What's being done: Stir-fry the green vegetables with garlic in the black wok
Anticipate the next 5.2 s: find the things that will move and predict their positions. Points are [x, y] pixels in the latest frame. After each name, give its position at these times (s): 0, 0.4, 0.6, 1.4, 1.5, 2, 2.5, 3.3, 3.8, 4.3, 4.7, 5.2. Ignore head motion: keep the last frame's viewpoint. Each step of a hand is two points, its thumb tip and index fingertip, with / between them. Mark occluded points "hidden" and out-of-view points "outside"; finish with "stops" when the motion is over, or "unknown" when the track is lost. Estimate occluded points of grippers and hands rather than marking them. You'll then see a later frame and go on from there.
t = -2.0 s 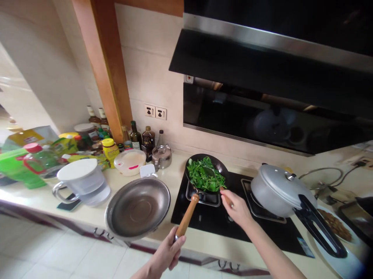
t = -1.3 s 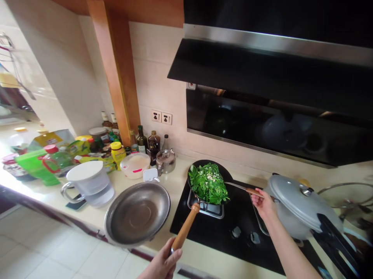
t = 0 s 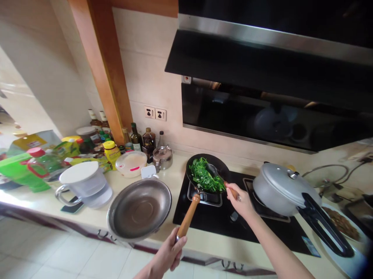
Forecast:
metal spatula with wooden handle: [224, 183] [228, 191] [230, 196] [224, 183] [225, 183] [219, 191] [229, 188] [218, 195] [212, 203] [215, 174] [222, 186] [230, 188]
right hand: [230, 194]/[228, 193] [235, 210]/[232, 207] [238, 208]/[235, 205] [228, 195]/[227, 194] [229, 193]/[227, 191] [223, 196]/[222, 195] [235, 202]/[233, 201] [224, 210]/[218, 208] [217, 219]/[214, 220] [220, 177]/[220, 180] [231, 194]/[230, 195] [233, 197]/[231, 195]

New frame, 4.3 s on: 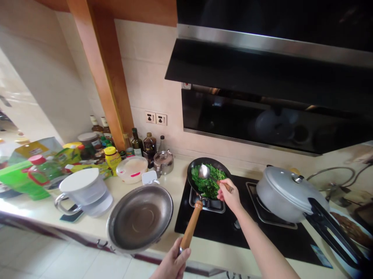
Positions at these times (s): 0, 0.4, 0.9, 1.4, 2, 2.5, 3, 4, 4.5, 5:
metal spatula with wooden handle: [217, 179] [224, 191] [233, 193] [231, 195] [220, 197] [228, 193] [229, 185] [214, 195] [223, 195] [223, 197]
right hand: [222, 182]/[222, 184] [234, 199]/[232, 200] [236, 203]/[234, 200] [234, 204]/[232, 202] [228, 210]/[226, 209] [237, 203]/[235, 200] [242, 182]/[242, 182] [223, 211]/[217, 207] [227, 210]/[221, 206] [230, 209]/[224, 206]

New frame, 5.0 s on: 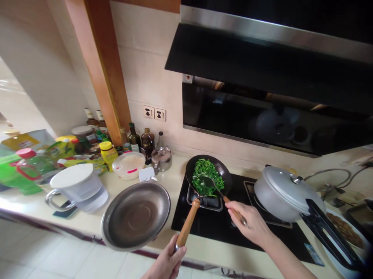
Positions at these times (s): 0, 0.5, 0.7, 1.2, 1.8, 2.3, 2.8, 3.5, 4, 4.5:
metal spatula with wooden handle: [222, 196] [212, 187] [212, 199] [215, 193] [221, 196] [225, 192] [230, 196] [229, 181] [208, 190] [214, 204]
green leafy vegetables with garlic: [207, 177] [206, 177] [207, 182] [205, 181] [210, 181] [213, 182] [212, 182] [202, 180] stops
right hand: [229, 209]/[223, 205] [218, 216]/[214, 213] [221, 222]/[216, 220] [219, 204]/[216, 201] [226, 208]/[222, 206] [233, 209]/[229, 205] [236, 210]/[233, 207] [241, 184]/[241, 183] [214, 213]/[209, 210] [222, 221]/[215, 217]

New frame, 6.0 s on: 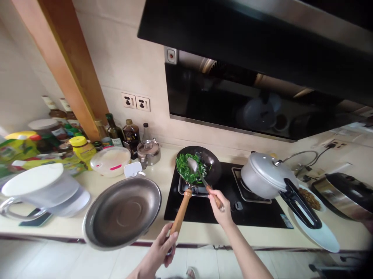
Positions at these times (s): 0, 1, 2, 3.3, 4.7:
metal spatula with wooden handle: [205, 182] [223, 182] [213, 196] [215, 188] [211, 178]
green leafy vegetables with garlic: [191, 168] [197, 168] stops
left hand: [179, 231]/[176, 227] [181, 230]/[177, 229] [181, 227]/[177, 227] [175, 227]/[170, 226] [182, 252]/[178, 257]
right hand: [215, 202]/[213, 198] [230, 199]/[226, 195] [222, 216]/[214, 212] [226, 207]/[221, 208] [219, 195]/[215, 196]

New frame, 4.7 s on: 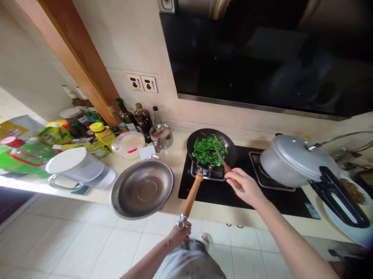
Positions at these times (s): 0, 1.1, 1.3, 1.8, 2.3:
metal spatula with wooden handle: [224, 164] [217, 160] [232, 171] [225, 164] [225, 168]
green leafy vegetables with garlic: [209, 151] [204, 156] [208, 160] [211, 153] [214, 153]
left hand: [195, 227]/[191, 230] [194, 220]/[191, 211] [194, 220]/[190, 210] [196, 221]/[189, 211] [197, 221]/[191, 214]
right hand: [233, 182]/[228, 182] [226, 172]/[221, 173] [238, 188]/[232, 189] [240, 186]/[233, 185] [236, 185]/[231, 186]

